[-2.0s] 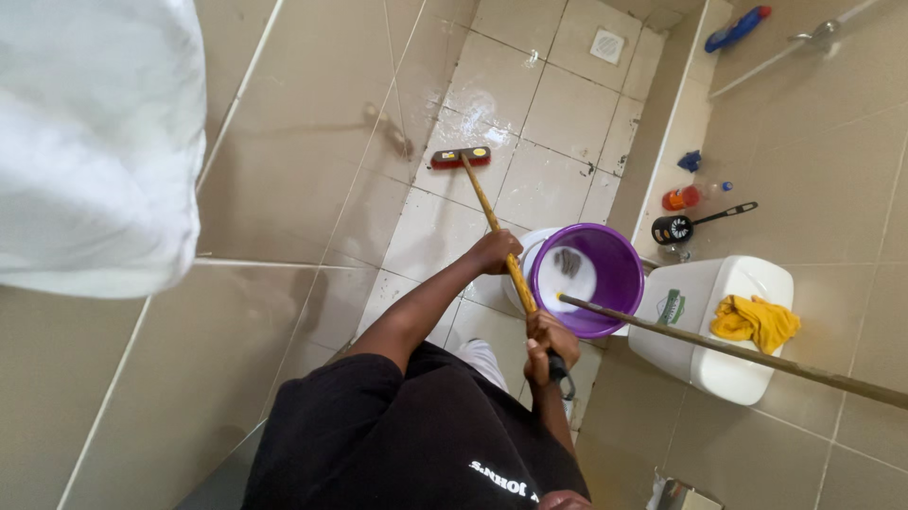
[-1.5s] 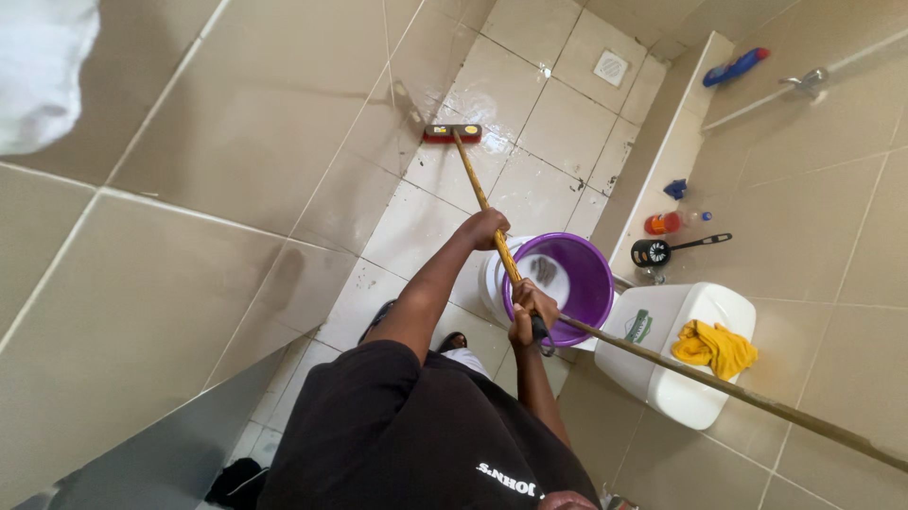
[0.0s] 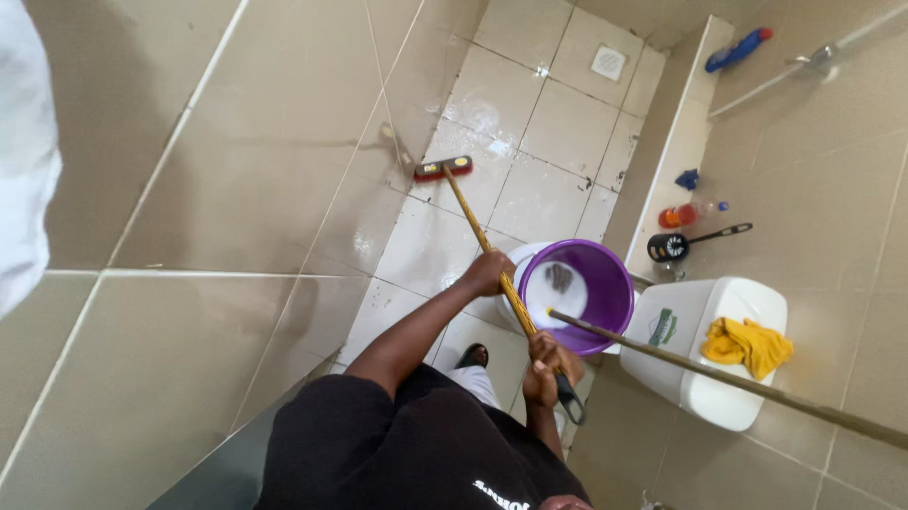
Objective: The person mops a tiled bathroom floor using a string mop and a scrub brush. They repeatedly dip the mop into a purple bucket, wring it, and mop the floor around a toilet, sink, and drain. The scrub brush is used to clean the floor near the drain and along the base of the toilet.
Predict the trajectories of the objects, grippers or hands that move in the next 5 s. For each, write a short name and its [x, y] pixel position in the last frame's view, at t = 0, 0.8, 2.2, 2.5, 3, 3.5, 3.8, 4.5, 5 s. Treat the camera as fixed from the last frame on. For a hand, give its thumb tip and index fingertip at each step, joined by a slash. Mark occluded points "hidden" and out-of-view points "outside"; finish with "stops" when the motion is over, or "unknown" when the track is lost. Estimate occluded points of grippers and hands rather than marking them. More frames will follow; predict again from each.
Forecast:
red scrub brush with long yellow handle: [485, 245] [477, 251] [531, 278] [497, 281] [484, 259] [473, 210] [465, 213] [468, 136] [475, 202]
left hand: [511, 278]/[502, 276] [506, 278]/[496, 281] [553, 291]/[541, 292] [521, 296]/[511, 297] [511, 282]/[502, 280] [495, 247]/[484, 246] [494, 248]/[483, 247] [473, 177]/[462, 173] [508, 247]/[501, 246]
right hand: [539, 363]/[552, 369] [528, 373]/[546, 376] [596, 401]/[611, 409] [565, 398]/[580, 406] [536, 370]/[553, 378] [489, 321]/[509, 327] [499, 315]/[520, 321] [420, 196]/[432, 213] [550, 283]/[579, 301]

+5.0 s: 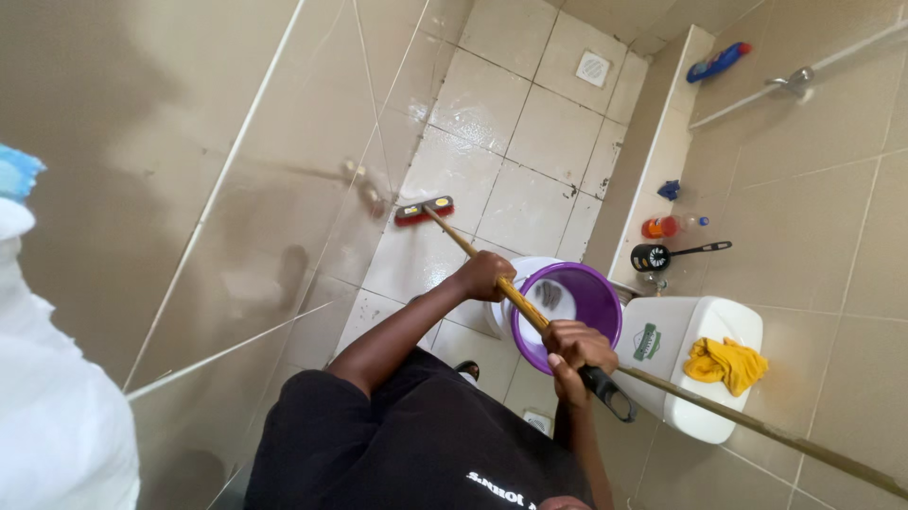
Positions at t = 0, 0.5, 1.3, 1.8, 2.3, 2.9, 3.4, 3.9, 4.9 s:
red scrub brush with long yellow handle: [472, 254] [481, 265] [484, 261] [484, 242] [486, 236] [493, 239] [494, 209] [497, 222] [489, 258]
left hand: [505, 285]/[498, 284] [508, 297]/[501, 291] [509, 295]/[498, 289] [495, 278]/[489, 271] [502, 276]/[494, 269] [511, 277]/[504, 273] [509, 247]/[501, 242] [512, 263]/[504, 256] [510, 300]/[502, 294]
right hand: [549, 357]/[577, 371] [532, 377]/[544, 387] [548, 374]/[564, 388] [514, 354]/[527, 365] [527, 344]/[540, 355] [548, 343]/[561, 355] [529, 309]/[542, 318] [544, 321]/[556, 332] [548, 365]/[561, 378]

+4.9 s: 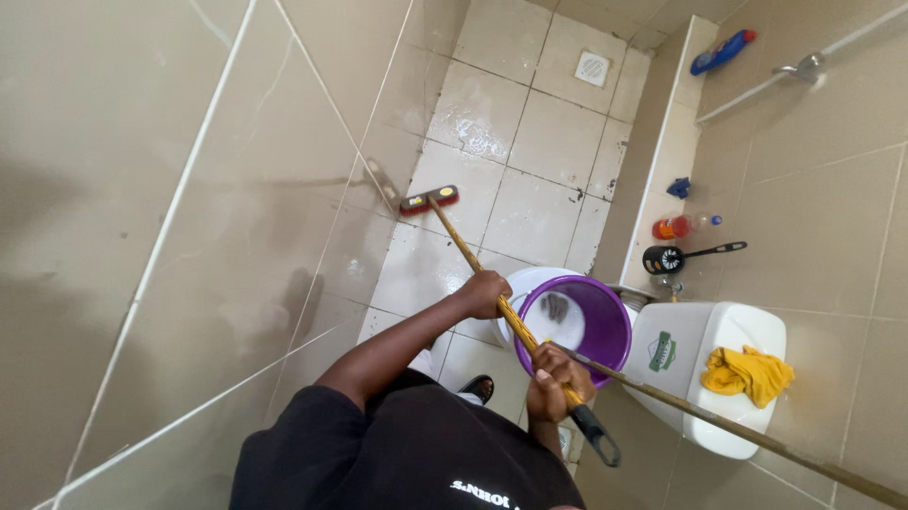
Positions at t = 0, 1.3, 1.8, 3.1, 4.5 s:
red scrub brush with long yellow handle: [477, 268] [519, 126] [472, 96] [418, 206] [510, 288]
left hand: [504, 309]/[495, 304] [512, 138]/[512, 139] [437, 113]/[437, 133] [415, 198]/[409, 227] [553, 309]/[530, 307]
right hand: [537, 375]/[552, 388] [518, 120]/[511, 123] [444, 115]/[445, 119] [408, 196]/[405, 205] [621, 402]/[622, 409]

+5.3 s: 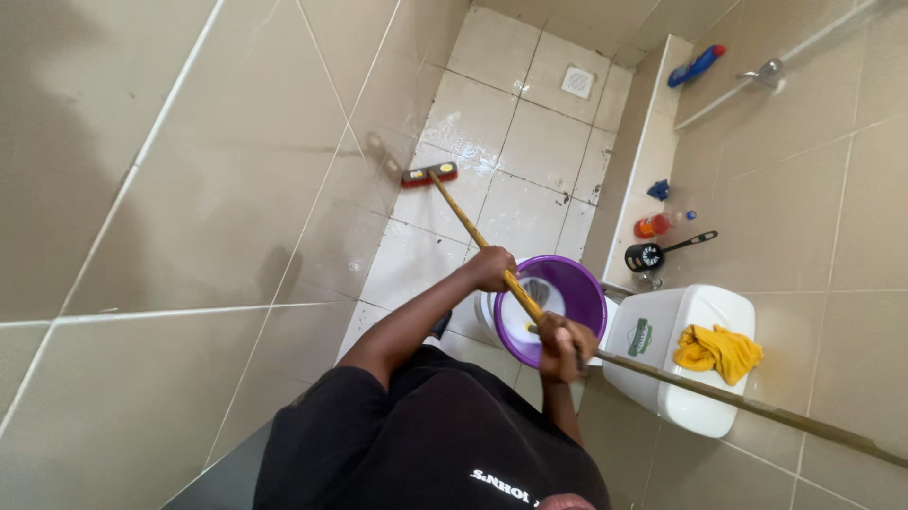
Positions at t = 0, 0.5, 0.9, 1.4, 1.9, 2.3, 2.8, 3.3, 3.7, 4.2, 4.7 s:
red scrub brush with long yellow handle: [484, 245] [490, 242] [489, 249] [481, 236] [483, 231] [486, 232] [488, 229] [490, 228] [491, 235] [493, 237] [503, 204]
left hand: [510, 284]/[502, 282] [515, 279]/[514, 278] [519, 288]/[513, 286] [509, 276]/[505, 275] [510, 267]/[503, 266] [513, 267]/[506, 265] [512, 264]/[507, 264] [514, 265]/[507, 264] [521, 274]/[517, 273] [526, 277]/[518, 274] [535, 249]/[528, 244]
right hand: [563, 336]/[558, 339] [575, 328]/[575, 342] [580, 340]/[577, 354] [555, 324]/[555, 336] [539, 318]/[544, 330] [550, 319]/[551, 330] [549, 320]/[551, 330] [552, 315]/[552, 326] [571, 320]/[572, 333] [582, 320]/[582, 332] [594, 280]/[595, 292]

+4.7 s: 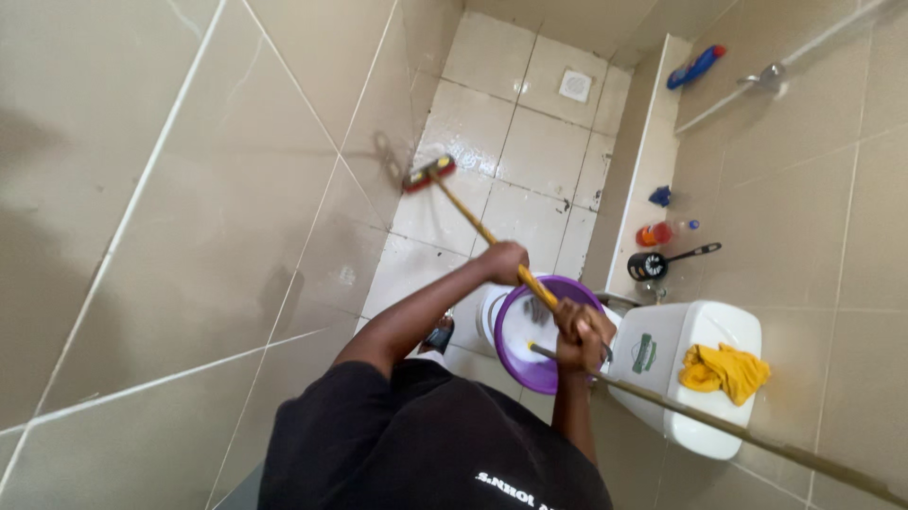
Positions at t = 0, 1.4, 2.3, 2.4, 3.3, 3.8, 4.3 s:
red scrub brush with long yellow handle: [492, 241] [499, 146] [496, 209] [497, 229] [483, 130] [487, 95] [479, 242]
left hand: [524, 283]/[517, 278] [520, 190]/[516, 184] [532, 246]/[520, 247] [533, 267]/[527, 265] [507, 170]/[500, 170] [510, 128]/[495, 127] [528, 261]/[505, 263]
right hand: [581, 325]/[583, 336] [554, 217]/[552, 228] [587, 280]/[578, 290] [615, 293]/[601, 308] [519, 211]/[513, 221] [494, 146]/[495, 156] [552, 310]/[549, 328]

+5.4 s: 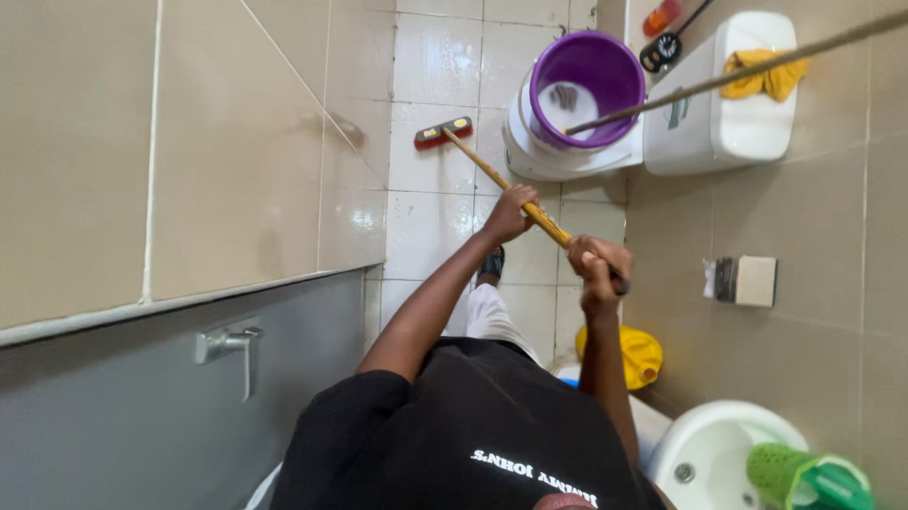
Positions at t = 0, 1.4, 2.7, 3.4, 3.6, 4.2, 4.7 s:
red scrub brush with long yellow handle: [508, 187] [627, 431] [549, 420] [543, 417] [560, 434] [531, 392] [656, 450]
left hand: [544, 211]/[530, 208] [638, 404]/[626, 395] [550, 412]/[544, 405] [542, 411]/[538, 402] [567, 420]/[555, 412] [540, 374]/[529, 371] [645, 431]/[642, 426]
right hand: [589, 261]/[595, 275] outside outside outside outside outside outside

